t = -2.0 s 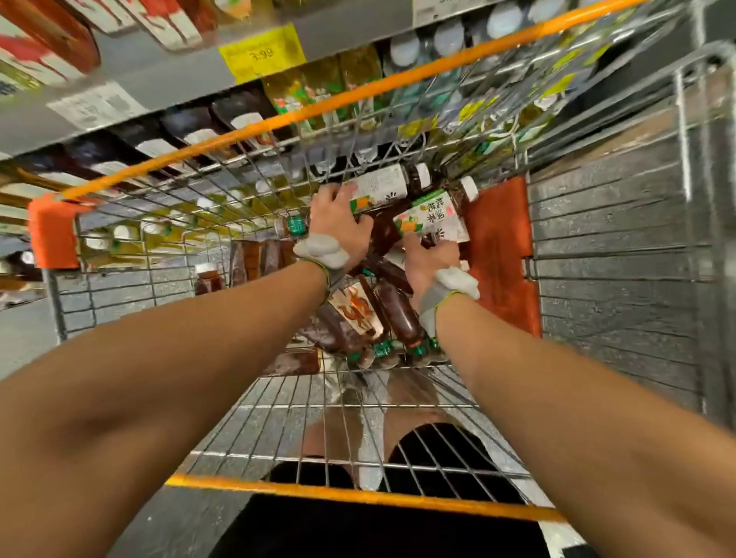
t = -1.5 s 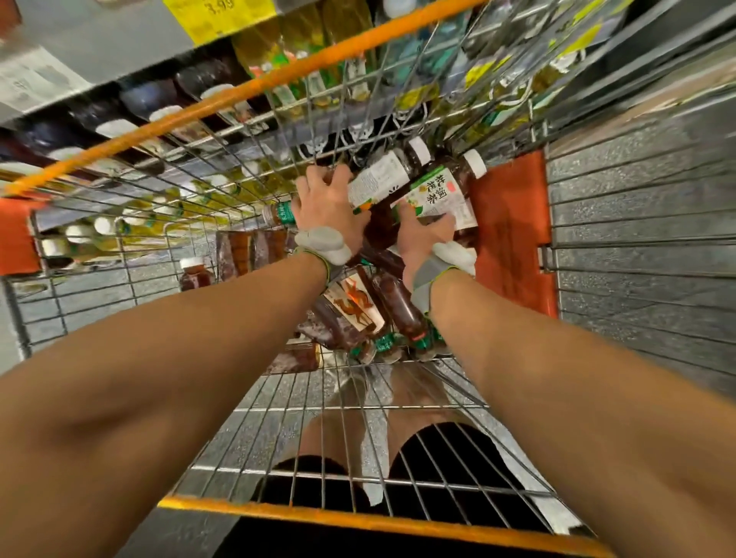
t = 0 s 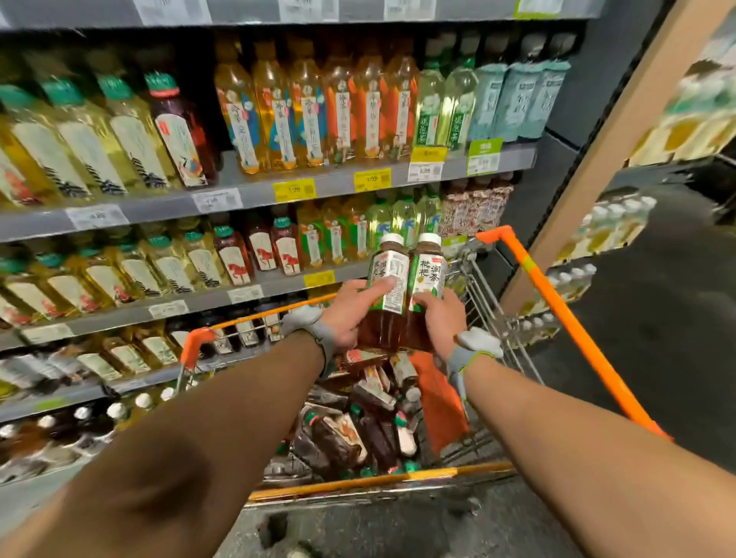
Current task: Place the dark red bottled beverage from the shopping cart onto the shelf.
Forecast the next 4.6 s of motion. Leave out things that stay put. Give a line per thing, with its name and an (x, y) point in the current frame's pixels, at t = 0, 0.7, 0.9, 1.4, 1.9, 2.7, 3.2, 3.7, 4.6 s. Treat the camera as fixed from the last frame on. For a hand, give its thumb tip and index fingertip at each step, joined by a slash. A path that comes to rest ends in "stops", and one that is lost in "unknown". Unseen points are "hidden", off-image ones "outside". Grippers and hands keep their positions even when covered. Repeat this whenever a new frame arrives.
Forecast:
dark red tea bottle with white cap and green-white label: (386, 293) (412, 205) (398, 157) outside outside outside outside outside outside
dark red tea bottle with white cap and green-white label: (424, 293) (456, 201) (444, 155) outside outside outside outside outside hidden
left hand: (398, 285)/(387, 291) (415, 157)/(368, 186) (403, 109)/(359, 139) outside outside outside outside outside outside
right hand: (415, 297)/(420, 297) (457, 180)/(465, 198) (429, 134)/(457, 152) outside outside outside outside outside outside

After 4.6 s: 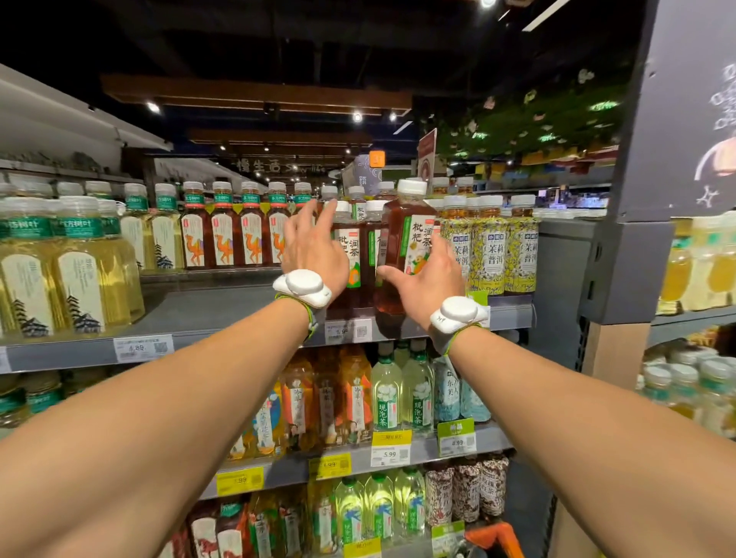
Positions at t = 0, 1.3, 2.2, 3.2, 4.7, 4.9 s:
dark red tea bottle with white cap and green-white label: (406, 249) (380, 253) (383, 256) (367, 271) hidden hidden
left hand: (327, 243)/(330, 203) (322, 264)/(336, 218) (323, 284)/(315, 245) (247, 490)/(256, 488) outside outside
right hand: (378, 264)/(433, 233) (356, 278)/(405, 243) (376, 284)/(407, 251) (302, 482)/(322, 484) outside outside

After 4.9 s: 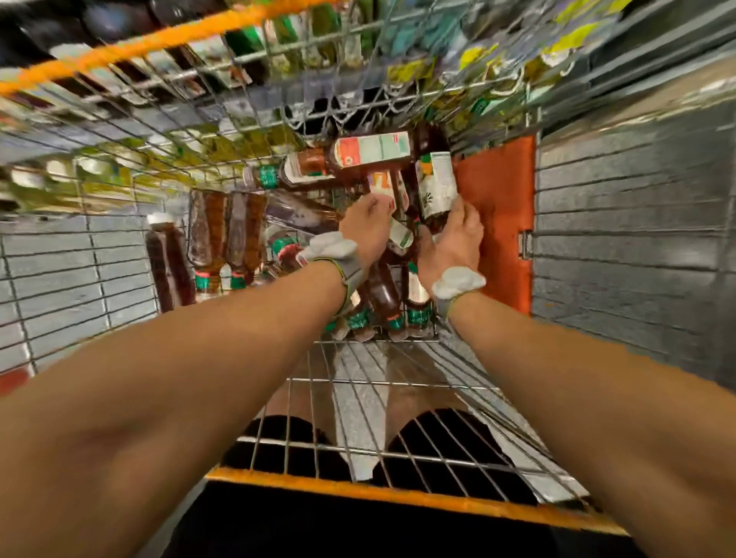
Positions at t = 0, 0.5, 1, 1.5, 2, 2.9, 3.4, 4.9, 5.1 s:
dark red tea bottle with white cap and green-white label: (435, 188) (410, 214) (342, 236) (232, 244) (311, 213) (329, 263) (385, 277) hidden hidden
left hand: (383, 203)/(390, 205) (361, 206)/(380, 177) (311, 282)/(323, 215) (253, 242)/(247, 220) (260, 215)/(264, 202) (329, 238)/(320, 244) (386, 233)/(370, 234) unknown
right hand: (423, 226)/(460, 201) (380, 234)/(415, 237) (330, 224)/(351, 257) (288, 256)/(301, 210) (293, 247)/(335, 226) (300, 294)/(352, 277) (377, 255)/(397, 269) unknown

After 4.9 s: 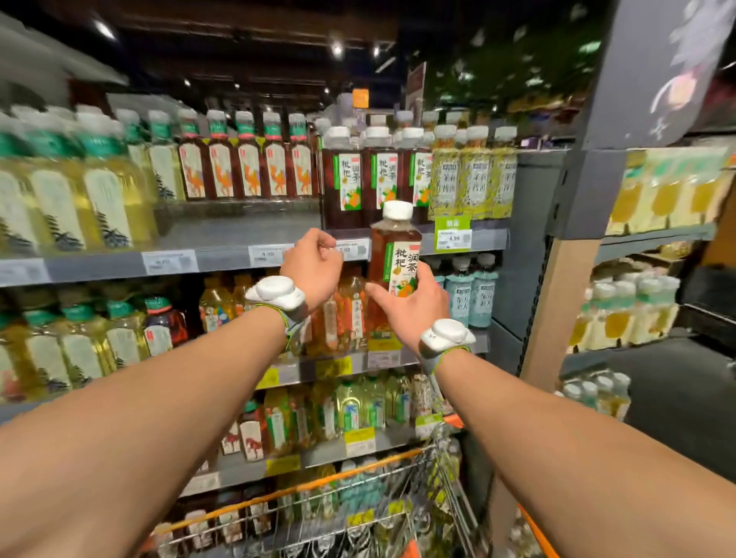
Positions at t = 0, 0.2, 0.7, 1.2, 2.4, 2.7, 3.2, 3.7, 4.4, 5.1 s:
dark red tea bottle with white cap and green-white label: (394, 267) (384, 237) (379, 186) (352, 166) (341, 172) (344, 175) (345, 174) (343, 173) hidden hidden
left hand: (327, 251)/(335, 245) (331, 228)/(334, 214) (322, 183)/(320, 163) (311, 172)/(321, 163) (321, 178)/(318, 175) (333, 178)/(319, 177) (333, 185)/(317, 178) (320, 207)/(323, 204) (268, 418)/(271, 422) (240, 556)/outside
right hand: (367, 284)/(394, 277) (358, 253)/(385, 252) (355, 196)/(398, 190) (329, 175)/(374, 165) (334, 191)/(352, 194) (369, 188)/(387, 183) (371, 192)/(385, 192) (380, 214)/(383, 228) (306, 415)/(313, 428) (280, 557)/outside

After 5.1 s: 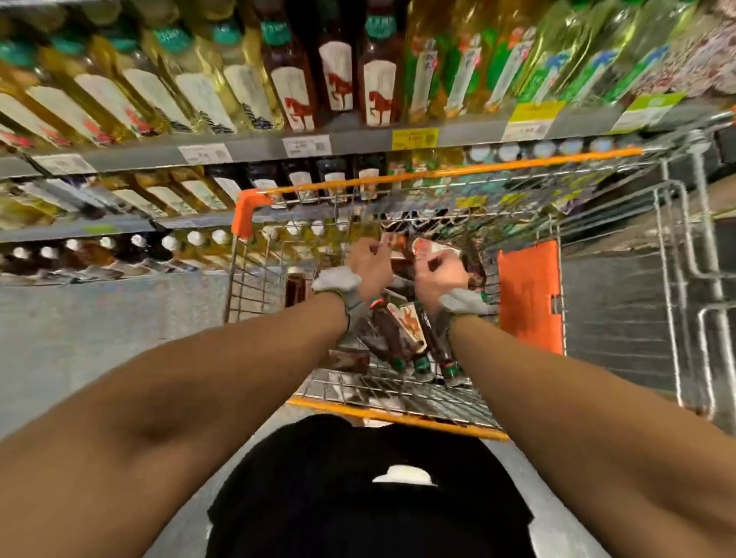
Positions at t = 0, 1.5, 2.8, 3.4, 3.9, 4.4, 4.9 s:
brown tea bottle with green neck band and camel label: hidden (351, 284) (368, 257) (528, 296) (584, 337) (503, 227) hidden
brown tea bottle with green neck band and camel label: hidden (393, 325) (416, 290) (546, 271) (558, 258) (533, 192) outside
left hand: (378, 242)/(377, 247) (368, 294)/(337, 281) (381, 272)/(359, 251) (463, 291)/(484, 238) (512, 266)/(488, 196) (495, 221)/(443, 124) outside
right hand: (423, 250)/(430, 266) (370, 319)/(391, 312) (401, 270)/(433, 268) (551, 220)/(541, 252) (572, 217)/(557, 227) (512, 136)/(533, 148) outside

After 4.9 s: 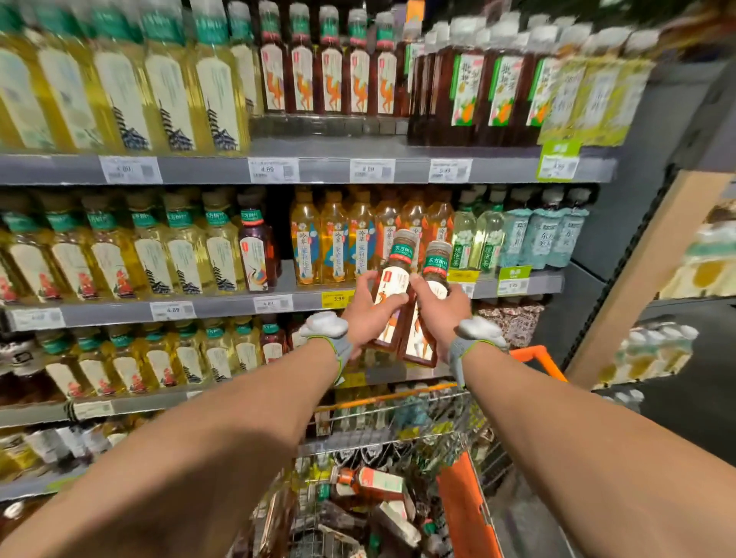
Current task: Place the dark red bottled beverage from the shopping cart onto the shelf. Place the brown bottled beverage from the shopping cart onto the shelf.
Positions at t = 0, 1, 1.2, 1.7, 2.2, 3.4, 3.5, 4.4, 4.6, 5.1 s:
brown tea bottle with green neck band and camel label: (392, 293) (368, 71) (354, 47) (355, 88) (364, 85) (384, 87) (385, 86) (382, 84) (382, 84) hidden
brown tea bottle with green neck band and camel label: (428, 306) (410, 79) (395, 56) (394, 94) (402, 90) (420, 89) (421, 89) (418, 86) (418, 86) hidden
left hand: (404, 292)/(379, 273) (386, 86)/(348, 51) (368, 64)/(333, 26) (368, 100)/(339, 78) (378, 97)/(355, 79) (395, 99)/(367, 80) (398, 98)/(368, 79) (371, 96)/(367, 94) (388, 161)/(386, 163) (366, 311)/(366, 315)
right hand: (413, 272)/(429, 284) (394, 62)/(421, 42) (379, 38)/(406, 18) (375, 77)/(403, 60) (391, 76)/(423, 75) (416, 90)/(444, 78) (418, 93)/(440, 86) (425, 109)/(435, 113) (420, 161)/(426, 163) (395, 306)/(399, 307)

